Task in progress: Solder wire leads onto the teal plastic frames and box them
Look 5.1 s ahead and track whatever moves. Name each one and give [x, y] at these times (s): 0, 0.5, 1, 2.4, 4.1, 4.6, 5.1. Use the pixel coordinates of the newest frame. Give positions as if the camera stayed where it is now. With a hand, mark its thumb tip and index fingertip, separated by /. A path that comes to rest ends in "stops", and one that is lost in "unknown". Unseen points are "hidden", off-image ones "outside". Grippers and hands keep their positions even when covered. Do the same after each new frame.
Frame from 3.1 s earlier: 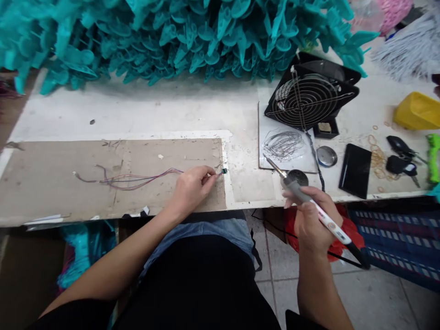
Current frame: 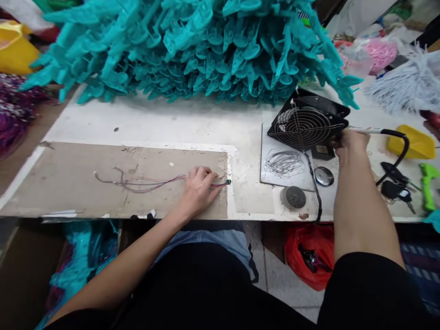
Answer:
soldering iron: [354, 130] [366, 129] stops
single wire lead with small circuit board: [159, 183] [165, 184] [174, 173] [219, 70] hidden [239, 53] [239, 53]
teal plastic frame: hidden hidden hidden hidden hidden outside [49, 172]
teal plastic frame: hidden hidden hidden hidden hidden outside [54, 197]
left hand: [220, 184]/[218, 177] [222, 185]/[220, 189] [146, 171]/[153, 176] [180, 87]/[184, 97] [246, 3]/outside outside [28, 232]/[8, 188]
right hand: [338, 124]/[340, 123] [264, 186]/[264, 170] [215, 180]/[217, 183] [268, 59]/[263, 68] outside unknown

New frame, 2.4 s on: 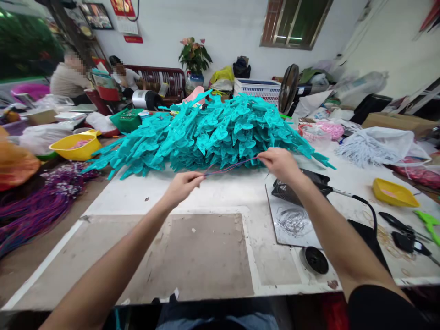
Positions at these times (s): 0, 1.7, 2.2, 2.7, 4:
single wire lead with small circuit board: [230, 167] hidden [238, 148] stops
teal plastic frame: hidden hidden [211, 50] [98, 260] [168, 212]
teal plastic frame: hidden hidden [221, 52] [106, 295] [199, 258]
teal plastic frame: hidden hidden [321, 34] [240, 271] [202, 196]
teal plastic frame: hidden hidden [333, 44] [263, 287] [256, 224]
left hand: [204, 177]/[205, 180] [238, 125]/[239, 114] [224, 69]/[222, 64] outside/[83, 286] [188, 324]/[195, 288]
right hand: [259, 158]/[256, 160] [270, 115]/[279, 107] [318, 75]/[337, 54] [295, 327]/[284, 267] [256, 226]/[261, 211]

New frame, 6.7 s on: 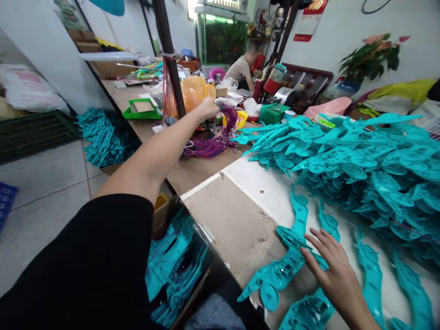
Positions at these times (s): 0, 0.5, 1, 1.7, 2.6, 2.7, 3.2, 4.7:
bundle of purple and red wires: [229, 117] [226, 105] [225, 93] [234, 88] [236, 196] [231, 190] [232, 198] [226, 197]
left hand: [217, 112]/[217, 112] [206, 104]/[209, 101] [212, 85]/[214, 82] [213, 88]/[218, 88] [245, 193]/[242, 185] [260, 203]/[250, 195] [262, 201]/[256, 200] [254, 201]/[255, 204]
right hand: [302, 253]/[302, 236] [312, 250]/[309, 237] [325, 254]/[319, 243] [292, 216]/[315, 188] [269, 209]/[263, 194] [267, 205]/[263, 195] [266, 194]/[263, 190] [257, 201]/[254, 202]

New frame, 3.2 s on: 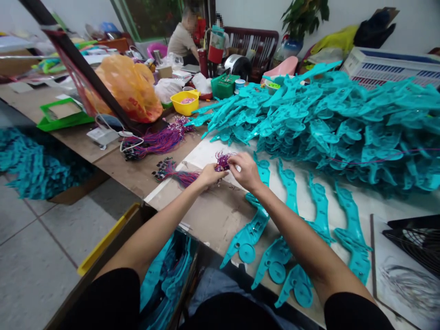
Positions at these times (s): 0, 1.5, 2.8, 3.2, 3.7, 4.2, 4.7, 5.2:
bundle of purple and red wires: [195, 178] [192, 180] [193, 176] [193, 177] [189, 166] [188, 171] [191, 171] [190, 176]
left hand: [228, 172]/[224, 173] [221, 174]/[224, 176] [221, 167]/[217, 173] [221, 180]/[220, 174] [192, 143]/[198, 154] [206, 151]/[204, 160] [203, 154]/[206, 160] [227, 174]/[223, 174]
right hand: [230, 164]/[226, 161] [226, 173]/[224, 175] [233, 164]/[235, 165] [223, 155]/[224, 154] [215, 159]/[220, 165] [218, 154]/[218, 156] [216, 165]/[213, 166] [221, 154]/[220, 158]

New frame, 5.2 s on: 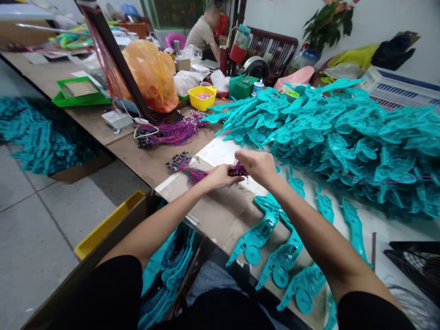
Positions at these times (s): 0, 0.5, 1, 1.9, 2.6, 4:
bundle of purple and red wires: [205, 174] [212, 166] [213, 176] [205, 170] [210, 154] [231, 172]
small rubber band: hidden hidden [243, 150] [258, 156] [253, 159] [266, 156]
left hand: [241, 177]/[237, 176] [232, 168]/[232, 165] [232, 191]/[239, 165] [186, 167]/[187, 160] [203, 132]/[204, 137] [248, 153]/[238, 154]
right hand: [239, 157]/[237, 160] [251, 156]/[254, 159] [249, 137]/[250, 141] [256, 152]/[257, 155] [252, 155]/[251, 156] [278, 151]/[275, 154]

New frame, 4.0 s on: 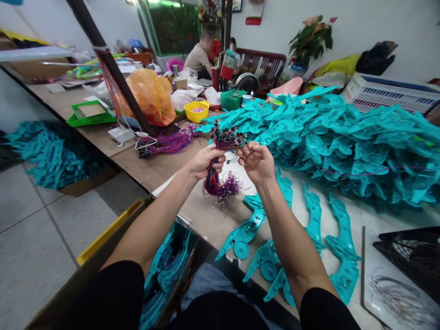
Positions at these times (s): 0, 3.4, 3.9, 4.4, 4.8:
bundle of purple and red wires: [214, 170] hidden hidden [201, 138] [181, 157]
small rubber band: [242, 154] outside hidden hidden hidden
right hand: [251, 148]/[250, 151] outside outside unknown

